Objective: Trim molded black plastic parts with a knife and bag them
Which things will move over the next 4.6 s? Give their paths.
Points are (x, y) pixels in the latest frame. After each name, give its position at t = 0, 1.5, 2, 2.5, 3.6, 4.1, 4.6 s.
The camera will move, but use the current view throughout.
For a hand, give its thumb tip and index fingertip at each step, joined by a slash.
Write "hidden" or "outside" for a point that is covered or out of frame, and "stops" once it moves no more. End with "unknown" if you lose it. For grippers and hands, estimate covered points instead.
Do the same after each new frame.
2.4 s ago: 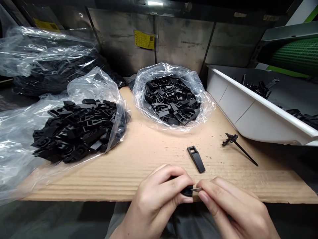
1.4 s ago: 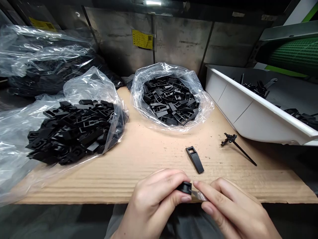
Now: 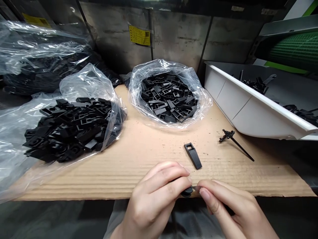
craft knife: (196, 189) hidden hidden hidden (191, 158) (191, 151) (207, 169)
black tapered lever with square hole: (193, 156) (193, 156) (182, 162) (169, 169) (180, 169) (179, 167) (181, 169)
left hand: (176, 188)/(196, 184) (73, 121)/(84, 108) (209, 160)/(201, 154) (174, 173)/(180, 161) (174, 171)/(183, 170) (173, 173)/(184, 172) (179, 176)/(187, 167)

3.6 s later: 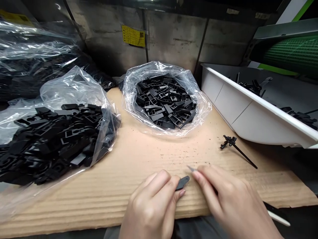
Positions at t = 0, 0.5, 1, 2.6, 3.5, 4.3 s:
craft knife: (193, 170) (192, 162) (212, 184) (201, 188) (201, 190) (207, 193)
black tapered lever with square hole: (181, 183) (180, 181) (183, 185) hidden (183, 187) (188, 189)
left hand: (175, 188)/(185, 186) (174, 191)/(186, 187) (182, 194)/(190, 182) unknown
right hand: (200, 176)/(200, 189) (192, 171)/(186, 161) (219, 193)/(205, 185) (207, 191)/(203, 201) (207, 201)/(189, 185) (216, 202)/(210, 208)

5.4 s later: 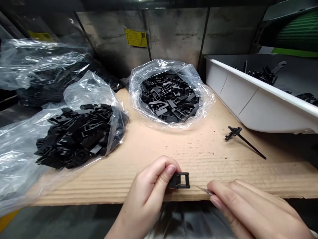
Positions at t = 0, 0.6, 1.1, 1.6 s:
craft knife: hidden (189, 191) (224, 183) (233, 163)
black tapered lever with square hole: (177, 180) (179, 184) (181, 178) (194, 183)
left hand: (171, 167)/(180, 178) (176, 173)/(183, 185) (177, 173)/(187, 172) (206, 196)/(201, 160)

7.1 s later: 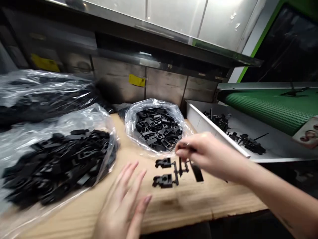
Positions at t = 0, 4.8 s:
black plastic sprue: (180, 167) (211, 175)
black tapered lever with square hole: (197, 172) (178, 180)
black plastic clip: (163, 181) (171, 200)
black plastic clip: (163, 163) (152, 180)
left hand: (145, 198)/(149, 170) (172, 204)/(179, 195)
right hand: (180, 146)/(183, 156) (187, 206)/(179, 201)

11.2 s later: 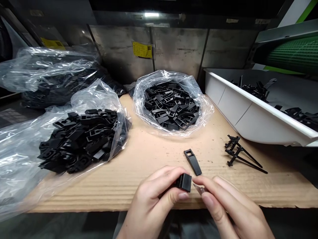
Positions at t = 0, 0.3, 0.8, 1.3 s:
craft knife: (200, 189) (196, 193) (207, 189) (218, 184)
black plastic clip: (183, 183) (185, 186) (184, 192) (183, 188)
left hand: (187, 188)/(199, 181) (186, 191)/(198, 184) (191, 196)/(199, 189) (189, 196)/(189, 182)
right hand: (204, 199)/(193, 185) (198, 200)/(192, 196) unknown

